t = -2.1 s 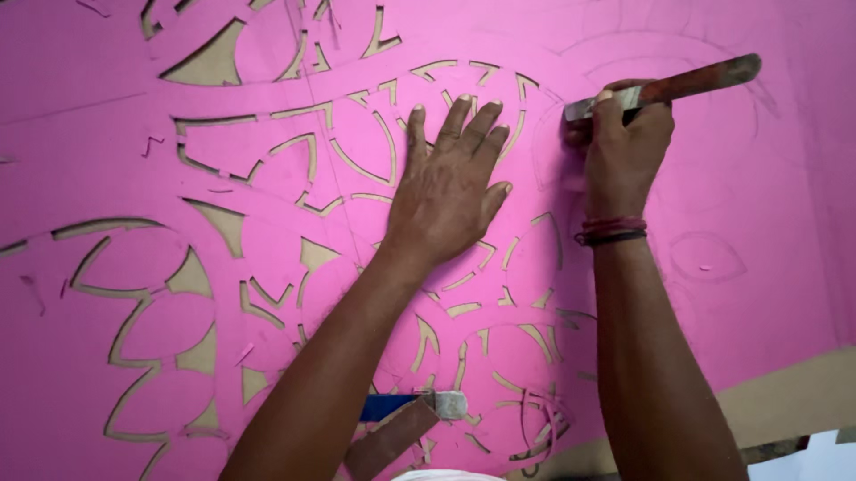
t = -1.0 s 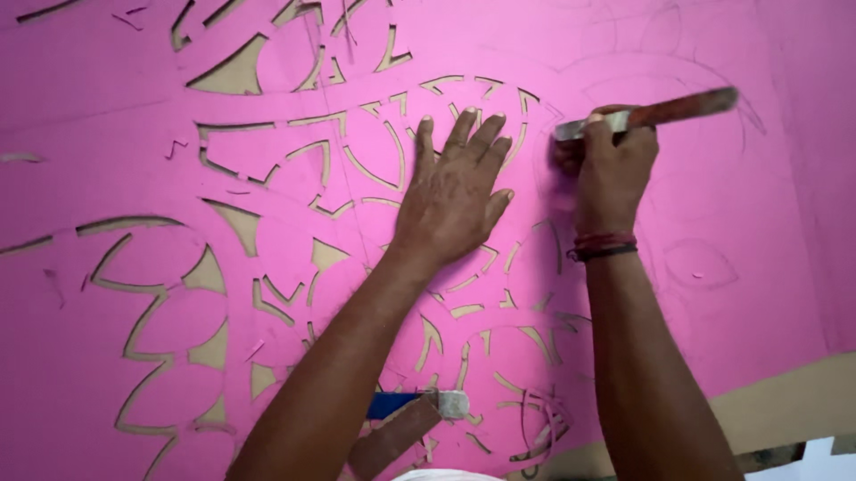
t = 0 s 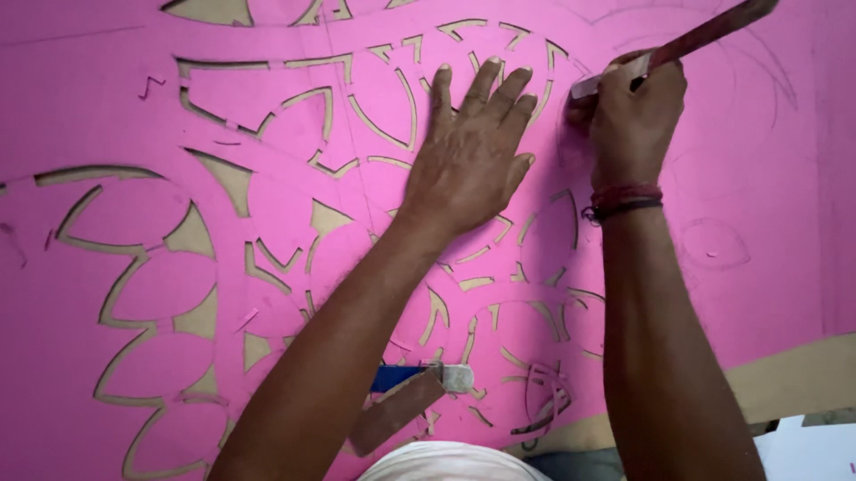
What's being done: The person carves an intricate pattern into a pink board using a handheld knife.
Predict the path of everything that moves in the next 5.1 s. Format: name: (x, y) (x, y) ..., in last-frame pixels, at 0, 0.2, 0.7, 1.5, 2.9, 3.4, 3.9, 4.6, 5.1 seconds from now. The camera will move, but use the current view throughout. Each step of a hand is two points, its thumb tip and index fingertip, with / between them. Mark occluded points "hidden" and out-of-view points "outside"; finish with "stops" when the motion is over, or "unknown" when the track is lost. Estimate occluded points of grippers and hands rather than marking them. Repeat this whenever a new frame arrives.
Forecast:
knife with red-brown handle: (671, 51) (667, 47) (702, 61) (671, 64) (623, 38) (699, 27) (686, 19) (683, 4) (672, 4)
right hand: (619, 67)/(619, 67) (612, 65)/(615, 64) (644, 65)/(643, 66) (620, 68)/(615, 69) (594, 66)/(594, 84) (637, 48)/(635, 45) (632, 35)/(633, 39) (629, 24)/(625, 29) (625, 31)/(613, 36)

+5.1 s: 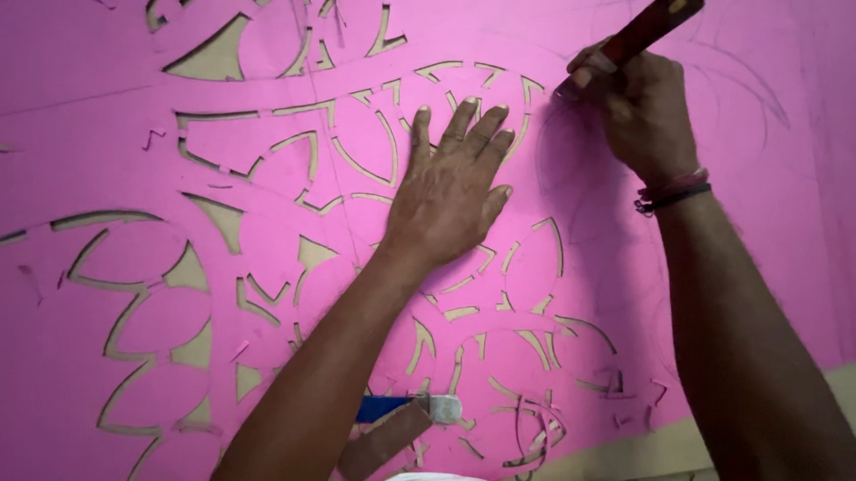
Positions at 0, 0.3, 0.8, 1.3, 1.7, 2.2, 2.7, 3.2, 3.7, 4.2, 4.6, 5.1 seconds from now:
knife with red-brown handle: (626, 43) (621, 47) (595, 44) (634, 45) (614, 49) (575, 68) (660, 40) (625, 31) (589, 42) (632, 29) (655, 34) (633, 38)
right hand: (586, 68)/(576, 73) (581, 75)/(578, 74) (577, 62)/(577, 83) (593, 74)/(584, 83) (579, 82)/(571, 83) (570, 76)/(570, 86) (616, 75)/(603, 74) (585, 66)/(574, 76) (580, 70)/(581, 83) (598, 60)/(588, 67) (609, 58)/(602, 66) (586, 59)/(584, 66)

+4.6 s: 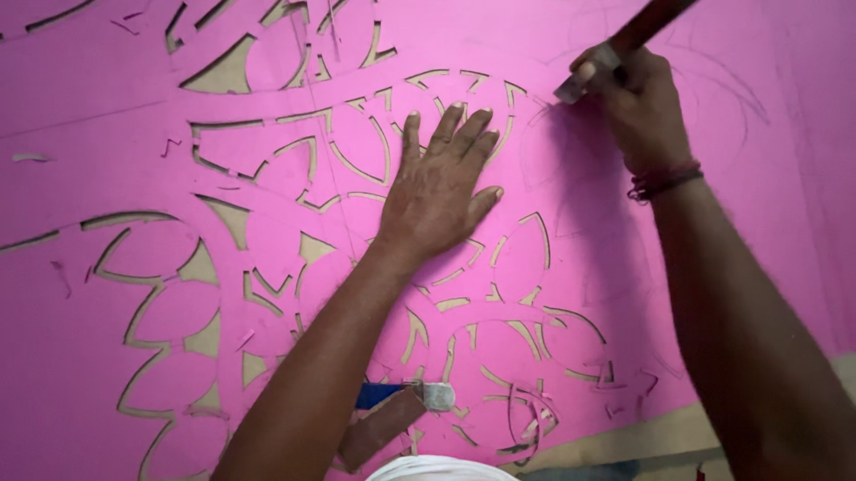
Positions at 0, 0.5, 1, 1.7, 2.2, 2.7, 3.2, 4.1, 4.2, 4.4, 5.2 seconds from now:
knife with red-brown handle: (625, 43) (605, 46) (591, 41) (600, 46) (617, 97) (599, 85) (556, 53) (636, 95) (637, 93) (635, 88) (626, 95)
left hand: (501, 195)/(491, 132) (499, 193)/(491, 130) (501, 191)/(494, 127) (510, 191)/(500, 129) (500, 190)/(492, 131) (503, 189)/(496, 131) (507, 179)/(500, 115) (504, 193)/(498, 136) (504, 191)/(498, 135) (505, 188)/(497, 130) (506, 174)/(503, 124)
right hand: (585, 66)/(580, 73) (564, 67)/(562, 74) (578, 54)/(572, 59) (582, 51)/(566, 73) (575, 106)/(572, 106) (556, 103)/(558, 106) (542, 73)/(545, 81) (594, 101)/(600, 95) (593, 98)/(600, 94) (595, 99)/(602, 95) (582, 99)/(585, 97)

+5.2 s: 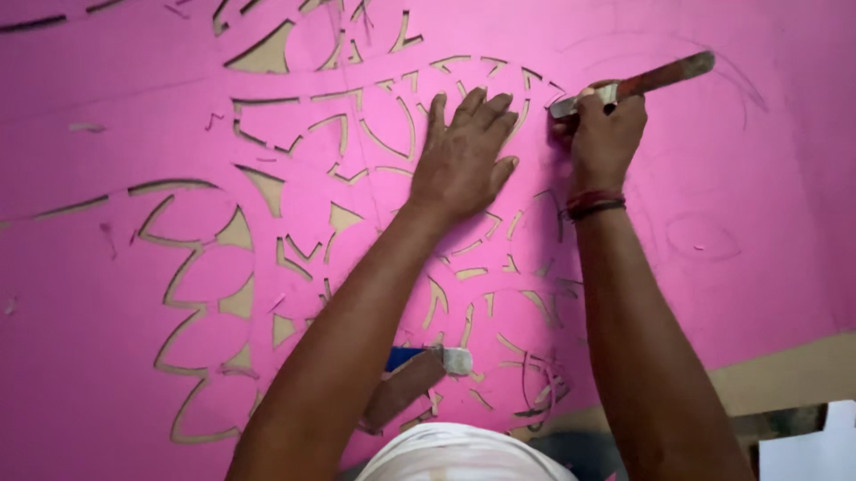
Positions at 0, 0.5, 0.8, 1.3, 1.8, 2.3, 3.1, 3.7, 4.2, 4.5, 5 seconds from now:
knife with red-brown handle: (633, 86) (635, 96) (631, 95) (616, 105) (631, 138) (622, 150) (617, 97) (621, 90) (613, 92) stops
left hand: (514, 161)/(512, 112) (535, 117)/(534, 97) (534, 112)/(537, 93) (542, 121)/(541, 105) (530, 110)/(535, 108) (527, 98)/(531, 99) (479, 125)/(481, 79) (482, 122)/(484, 73) (483, 126)/(485, 79) (486, 125)/(488, 78) (502, 120)/(506, 87)
right hand: (590, 90)/(593, 88) (590, 97)/(596, 96) (590, 93)/(596, 94) (581, 100)/(582, 101) (591, 134)/(590, 131) (586, 142)/(583, 143) (576, 95)/(583, 96) (577, 91)/(583, 86) (572, 94)/(573, 91) stops

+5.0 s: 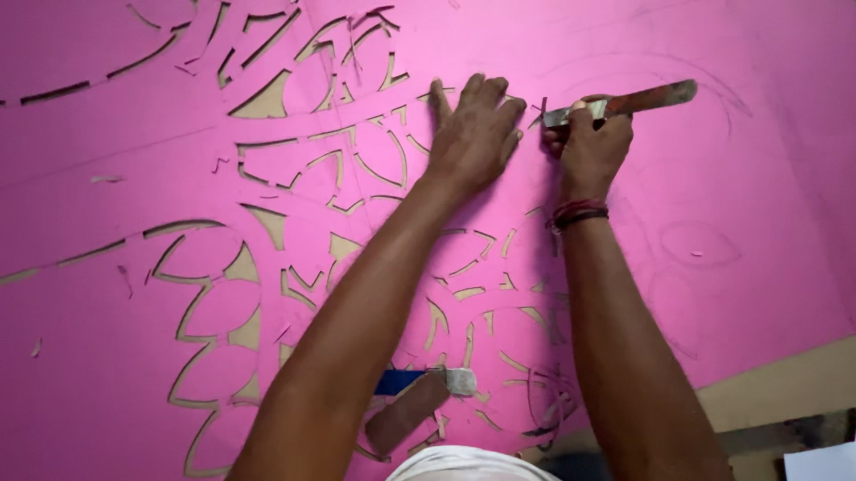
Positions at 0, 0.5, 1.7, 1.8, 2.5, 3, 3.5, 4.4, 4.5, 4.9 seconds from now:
knife with red-brown handle: (621, 106) (643, 127) (623, 170) (619, 190) outside outside outside outside outside outside
large pink carved board: (444, 224) (444, 224) (444, 224) (444, 224) (444, 224) (437, 216) (440, 219) (423, 203) stops
left hand: (517, 133)/(520, 103) (544, 78)/(551, 84) (255, 101)/(255, 84) (244, 95)/(245, 80) (421, 143)/(420, 125) (470, 230)/(474, 184) (465, 230)/(471, 185) (506, 374)/(525, 296) (523, 411)/(534, 324) (593, 414)/(597, 333)
right hand: (579, 103)/(582, 104) (599, 120)/(598, 128) (584, 164)/(585, 162) (580, 187)/(580, 185) (823, 316)/(825, 309) outside outside outside outside outside

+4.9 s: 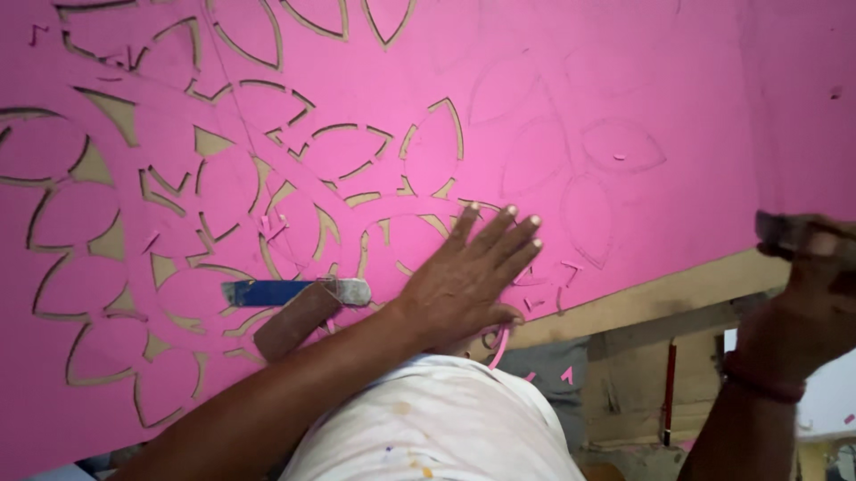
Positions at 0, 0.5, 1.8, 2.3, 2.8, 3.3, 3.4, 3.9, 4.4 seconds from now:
knife with red-brown handle: (823, 240) (765, 223) (788, 213) outside outside outside outside outside outside
left hand: (516, 324)/(534, 244) (540, 362)/(570, 315) (412, 160)/(398, 69) (425, 164)/(394, 57) (424, 154)/(397, 54) stops
right hand: (815, 250)/(802, 233) (721, 197)/(721, 188) (731, 173)/(730, 163) outside outside outside outside outside outside

